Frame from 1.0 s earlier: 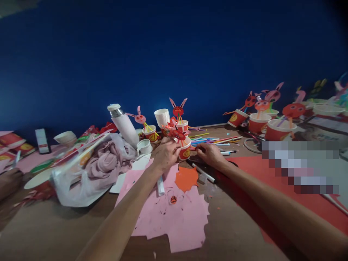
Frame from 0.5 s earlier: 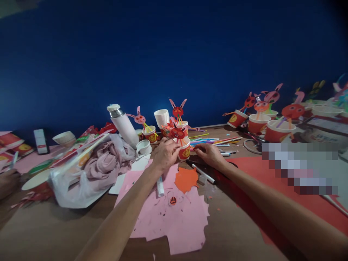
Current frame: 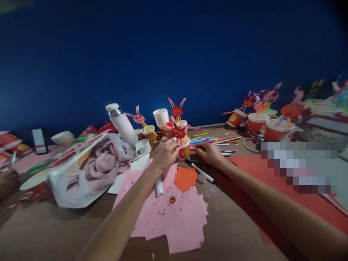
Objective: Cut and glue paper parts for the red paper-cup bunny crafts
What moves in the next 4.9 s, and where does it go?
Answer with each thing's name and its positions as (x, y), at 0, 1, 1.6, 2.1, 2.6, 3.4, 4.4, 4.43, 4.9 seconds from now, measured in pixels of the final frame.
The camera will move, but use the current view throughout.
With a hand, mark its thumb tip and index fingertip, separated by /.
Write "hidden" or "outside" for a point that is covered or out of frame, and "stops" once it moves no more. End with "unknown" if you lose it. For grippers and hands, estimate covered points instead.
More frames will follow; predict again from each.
red paper-cup bunny with red face and pink straws: (183, 148) (178, 148) stops
left hand: (179, 146)/(180, 147) (174, 148)/(177, 147) (173, 158)/(179, 157) (178, 165)/(184, 166) (177, 166)/(184, 164) (179, 167)/(186, 167) (177, 166)/(180, 169) (177, 167)/(180, 169) (180, 162)/(183, 161)
right hand: (197, 149)/(194, 150) (194, 156)/(195, 158) (196, 155)/(197, 157) (196, 154)/(198, 155) (196, 156)/(195, 158) (197, 152)/(197, 156) (185, 157)/(183, 162) (185, 159)/(183, 163) (191, 155)/(194, 159)

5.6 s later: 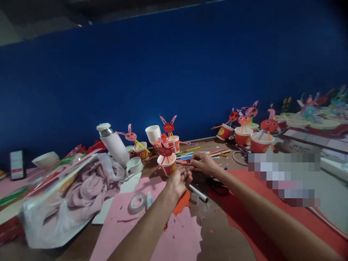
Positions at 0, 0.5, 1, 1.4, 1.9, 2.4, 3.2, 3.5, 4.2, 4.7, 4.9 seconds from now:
right hand: (193, 162)/(193, 165) (192, 161)/(191, 164) (191, 162)/(190, 165) (190, 164)/(189, 167) (189, 165)/(189, 168) (188, 166)/(186, 164) (189, 166)/(185, 165) (189, 165)/(186, 166) stops

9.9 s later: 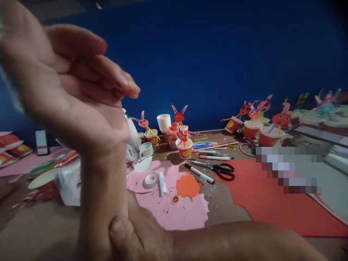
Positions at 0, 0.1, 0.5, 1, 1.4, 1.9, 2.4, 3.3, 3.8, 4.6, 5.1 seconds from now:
small orange paper paw cutout: (175, 199) (175, 199) (175, 199) (175, 199) (175, 199) (175, 199) (176, 200) (177, 178) (174, 179) (176, 178) (177, 178)

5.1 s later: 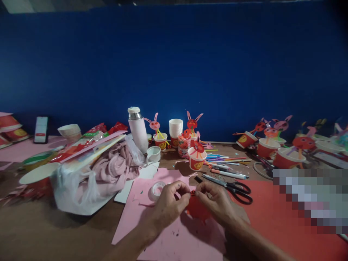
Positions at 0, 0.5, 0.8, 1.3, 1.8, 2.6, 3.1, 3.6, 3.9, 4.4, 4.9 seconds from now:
white glue stick: (172, 196) (172, 196) (172, 196) (172, 196) (172, 196) (172, 196) (172, 196) (172, 196) (172, 196) (172, 196) (174, 205)
small orange paper paw cutout: (193, 193) (190, 193) (178, 169) (178, 158) (180, 189) (198, 237) stops
left hand: (188, 196)/(191, 197) (185, 191)/(188, 196) (176, 169)/(177, 171) (178, 158)/(177, 157) (179, 188)/(182, 185) (196, 236)/(190, 247) (194, 245)/(196, 241) (199, 257)/(196, 254) outside/(196, 254) (170, 199)/(175, 200) (170, 202)/(177, 203)
right hand: (197, 191)/(197, 198) (196, 191)/(192, 195) (209, 168)/(206, 168) (209, 158)/(213, 147) (202, 183)/(199, 186) (222, 180)/(217, 184) (224, 177)/(221, 179) (216, 197)/(216, 195) (212, 196)/(212, 196) (211, 194)/(207, 190) (209, 200)/(205, 200)

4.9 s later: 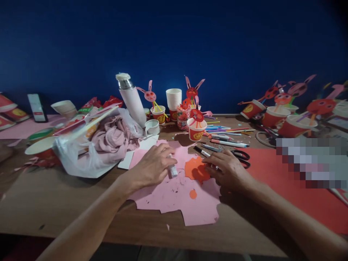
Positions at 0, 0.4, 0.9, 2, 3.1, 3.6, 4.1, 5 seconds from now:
white glue stick: (172, 170) (189, 169) (194, 173) (199, 174) (210, 184) (206, 191) (208, 193) (203, 188)
left hand: (169, 167)/(176, 168) (187, 170)/(185, 170) (195, 183)/(197, 170) (190, 177)/(189, 179) (191, 215)/(181, 210) (191, 216)/(182, 211) (191, 214)/(182, 211) (189, 209)/(183, 211)
right hand: (207, 165)/(203, 165) (206, 168)/(200, 159) (204, 171)/(202, 169) (203, 178)/(198, 172) (203, 186)/(198, 182) (198, 193)/(193, 188) (198, 193)/(197, 192) (194, 191)/(193, 189)

